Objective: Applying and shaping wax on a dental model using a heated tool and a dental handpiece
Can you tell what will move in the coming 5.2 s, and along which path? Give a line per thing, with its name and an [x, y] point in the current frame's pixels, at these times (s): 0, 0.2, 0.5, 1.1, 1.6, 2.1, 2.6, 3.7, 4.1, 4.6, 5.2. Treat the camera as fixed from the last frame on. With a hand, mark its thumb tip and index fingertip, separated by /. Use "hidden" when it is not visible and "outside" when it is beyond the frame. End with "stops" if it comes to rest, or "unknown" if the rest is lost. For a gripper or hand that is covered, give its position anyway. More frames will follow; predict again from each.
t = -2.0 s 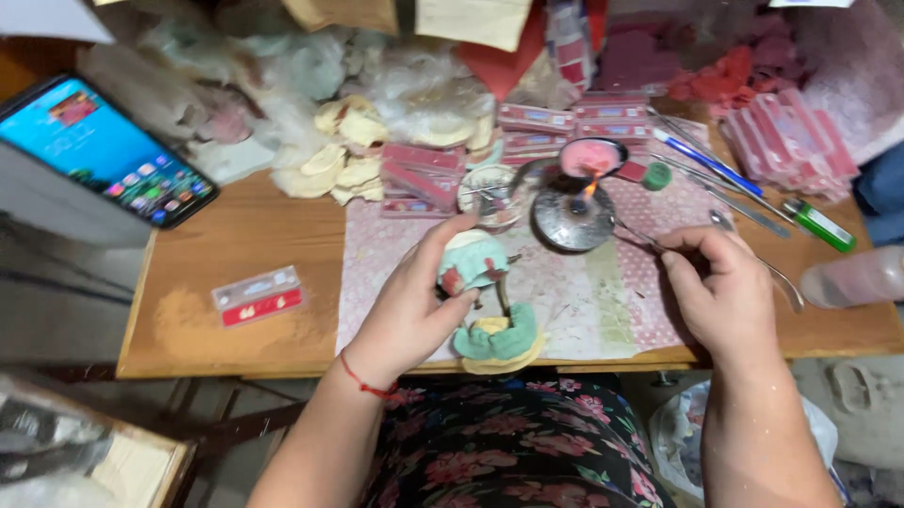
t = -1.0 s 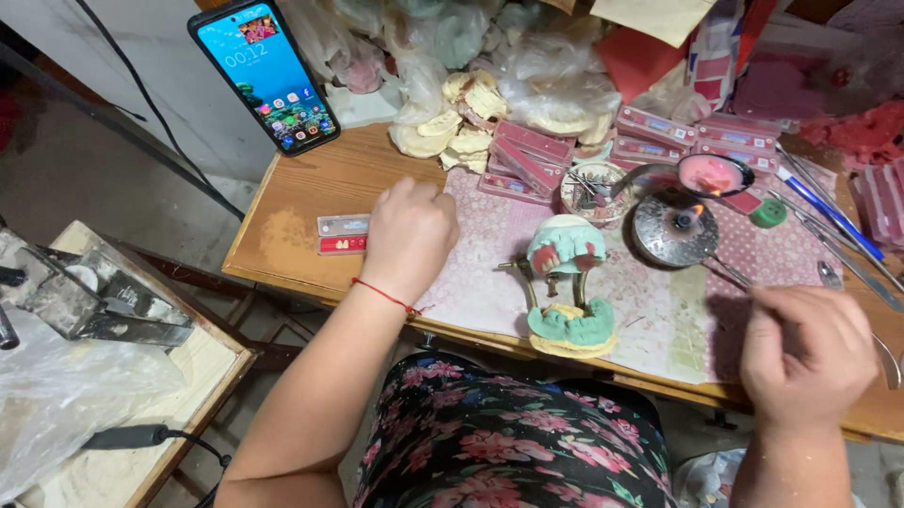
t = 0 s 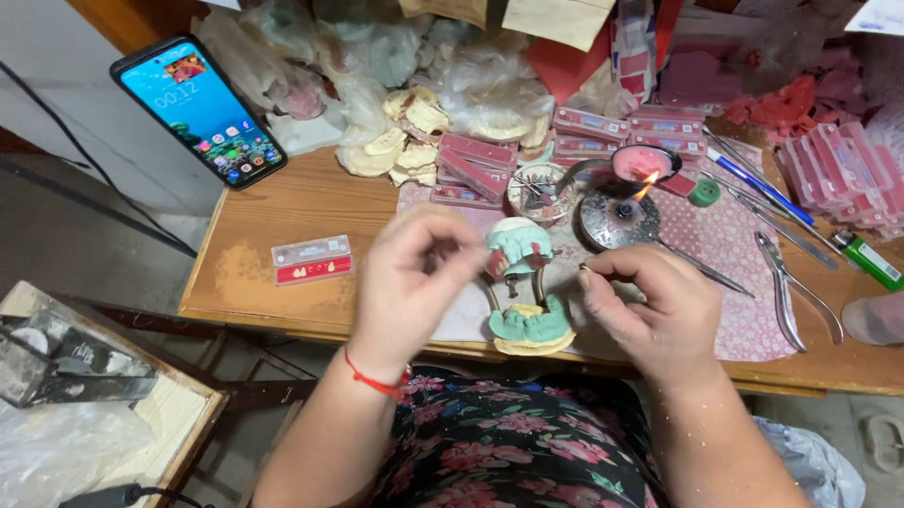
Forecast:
green dental model on articulator: [524, 286] [523, 287] [526, 294] [532, 313] stops
small artificial tooth: [583, 267] hidden hidden hidden [555, 318] [553, 317] [550, 318] [547, 314] [543, 314] [549, 312] [550, 310]
left hand: [484, 250]/[478, 237] [533, 289]/[506, 188] [536, 279]/[528, 215] [532, 277]/[539, 246] [535, 311]/[539, 251] [533, 306]/[539, 252] [538, 298]/[542, 252] [528, 291]/[539, 251] [527, 298]/[538, 250] [532, 287]/[541, 248] [531, 284]/[541, 246]
right hand: [585, 271]/[593, 269] [587, 271]/[597, 268] [590, 279]/[601, 272] [548, 316]/[555, 325] [556, 334]/[560, 332] [556, 337]/[555, 329] [549, 325]/[558, 321] [539, 309]/[549, 320] [537, 307]/[545, 318] [545, 317]/[555, 319] [544, 316]/[556, 316]

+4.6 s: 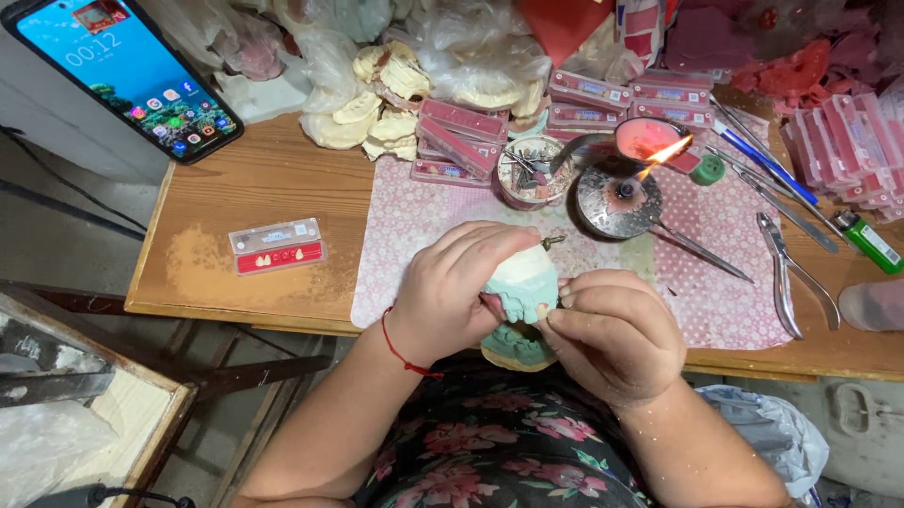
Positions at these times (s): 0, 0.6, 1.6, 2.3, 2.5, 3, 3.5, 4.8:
left hand: [524, 285]/[534, 238] [524, 282]/[535, 237] [502, 270]/[535, 233] [498, 266]/[532, 230] [508, 267]/[534, 235] [515, 268]/[534, 234] [512, 269]/[529, 233] [520, 321]/[545, 260]
right hand: [538, 317]/[549, 319] [537, 316]/[551, 316] [548, 307]/[541, 318] [543, 310]/[562, 297] [540, 310]/[558, 298] [548, 304]/[548, 300] [552, 303]/[550, 284] [509, 354]/[550, 272]

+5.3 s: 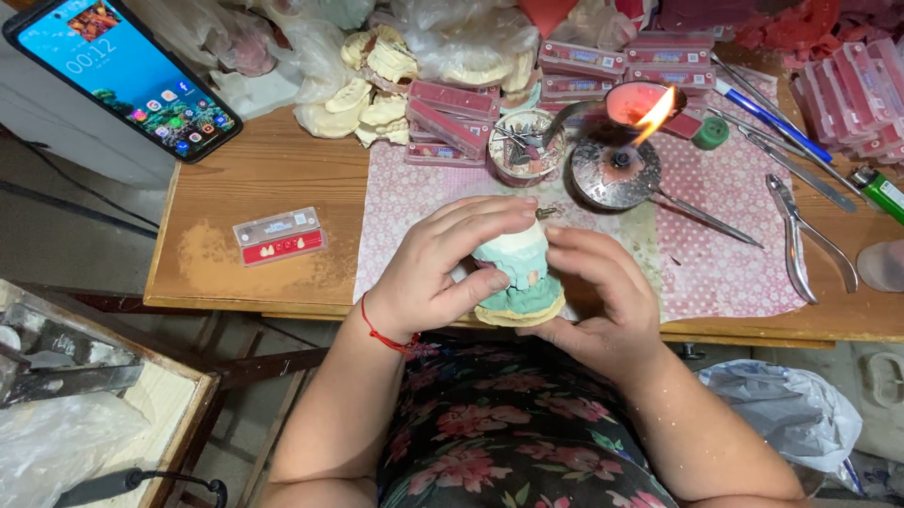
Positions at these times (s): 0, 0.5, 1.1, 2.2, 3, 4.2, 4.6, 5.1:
green dental model on articulator: [517, 274] [507, 263] [502, 257] [503, 255] [503, 254] [512, 253] [520, 272] [520, 270]
small artificial tooth: [533, 278] [518, 261] [511, 236] [518, 232] hidden [521, 231] [532, 270] [534, 272]
left hand: [512, 280]/[532, 218] [496, 261]/[518, 205] [481, 232]/[511, 185] [490, 227]/[513, 186] [490, 228]/[513, 186] [491, 230]/[517, 185] [505, 262]/[534, 219] [524, 302]/[527, 222]
right hand: [512, 320]/[553, 250] [520, 307]/[545, 273] [521, 306]/[539, 277] [516, 246]/[523, 227] [515, 233]/[524, 223] [537, 337]/[549, 199] [523, 329]/[542, 229] [524, 324]/[549, 236]

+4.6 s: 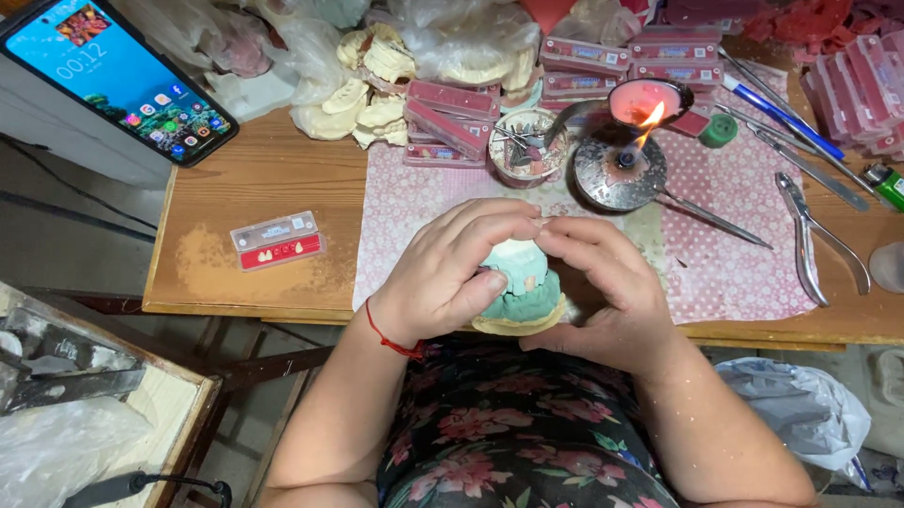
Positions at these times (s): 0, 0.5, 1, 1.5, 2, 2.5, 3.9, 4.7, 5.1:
green dental model on articulator: [518, 284] [520, 281] [506, 261] [480, 242] [492, 250] [504, 257] [495, 264] stops
small artificial tooth: [531, 282] [533, 285] [512, 249] [474, 222] [465, 192] [497, 204] [560, 287] outside hidden
left hand: [502, 277]/[532, 230] [522, 317]/[525, 234] [525, 338]/[514, 218] [454, 333]/[471, 183] [475, 217]/[468, 174] [485, 225]/[484, 177] [425, 292]/[453, 270] outside outside
right hand: [522, 341]/[541, 239] [523, 336]/[549, 246] [521, 315]/[542, 267] [498, 298]/[518, 251] [529, 324]/[538, 281] [546, 296]/[556, 267] [560, 293]/[552, 282] outside outside

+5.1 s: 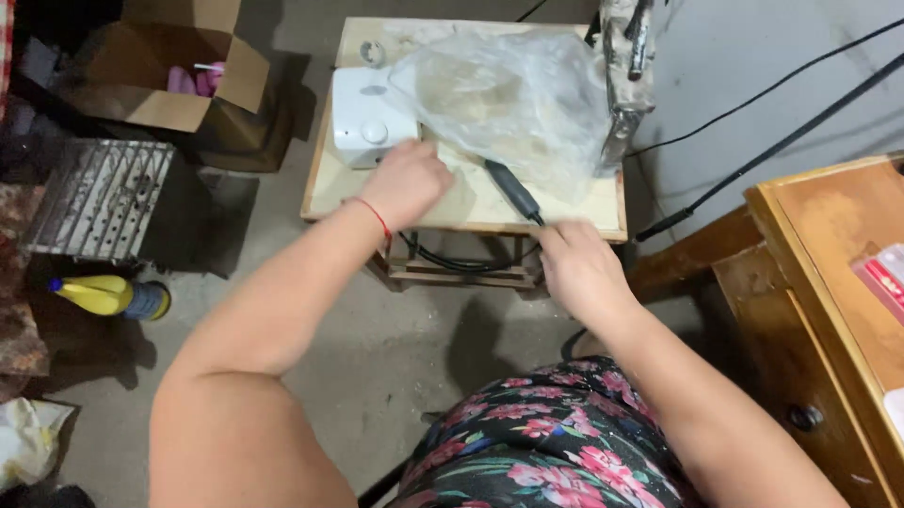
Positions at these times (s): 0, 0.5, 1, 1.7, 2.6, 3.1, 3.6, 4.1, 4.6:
small artificial tooth: hidden hidden hidden [731, 337] [757, 377] [764, 370] [763, 360] [797, 351] [805, 352]
dental handpiece with purple bur: [511, 189] [510, 195] [620, 269] [772, 356] [801, 388] [779, 393] [803, 380] [786, 383] [776, 383]
left hand: [452, 198]/[447, 205] [428, 152]/[429, 155] [429, 144]/[427, 151] [735, 335]/[749, 324] [770, 384]/[766, 380] [775, 389]/[758, 373] [766, 357]/[776, 358] [792, 353]/[799, 349] [792, 353]/[811, 348]
right hand: [542, 254]/[537, 235] [523, 228]/[525, 195] [607, 283]/[613, 294] [725, 341]/[719, 339] [757, 383]/[744, 388] [754, 388]/[752, 390] [760, 358]/[754, 360] [758, 362]/[774, 386] [749, 364]/[767, 391]

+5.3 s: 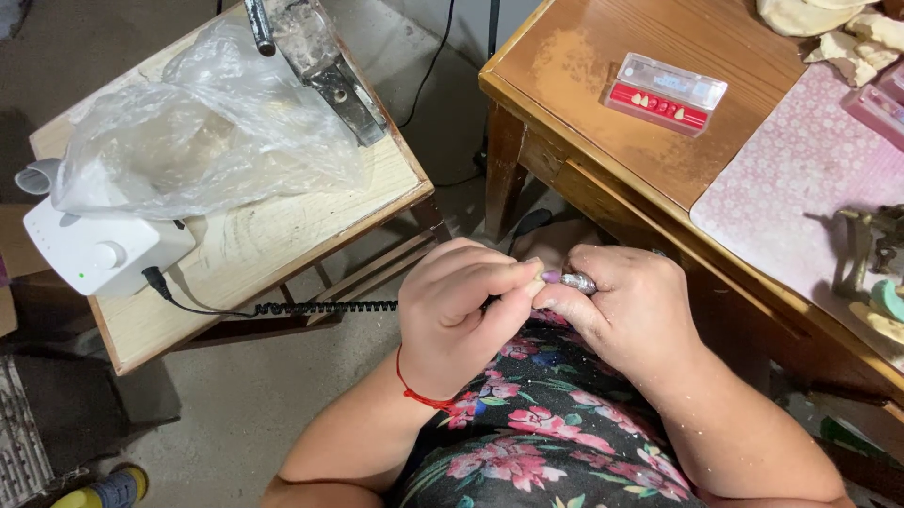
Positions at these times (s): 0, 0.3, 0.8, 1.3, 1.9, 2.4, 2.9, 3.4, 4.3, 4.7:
small artificial tooth: [538, 275] [537, 273] [539, 269] [523, 260] hidden hidden hidden hidden hidden hidden
dental handpiece with purple bur: [576, 282] [581, 283] [577, 277] [566, 265] [289, 247] [265, 216] hidden hidden hidden hidden
left hand: [528, 280]/[536, 269] [529, 278]/[538, 269] [532, 274]/[542, 261] [508, 263]/[515, 256] [190, 249]/[191, 244] [209, 244]/[213, 234] unknown
right hand: [534, 283]/[580, 291] [533, 282]/[585, 288] [531, 279]/[584, 287] [524, 266]/[560, 266] [314, 275]/[290, 252] [277, 265]/[282, 271] outside outside outside outside

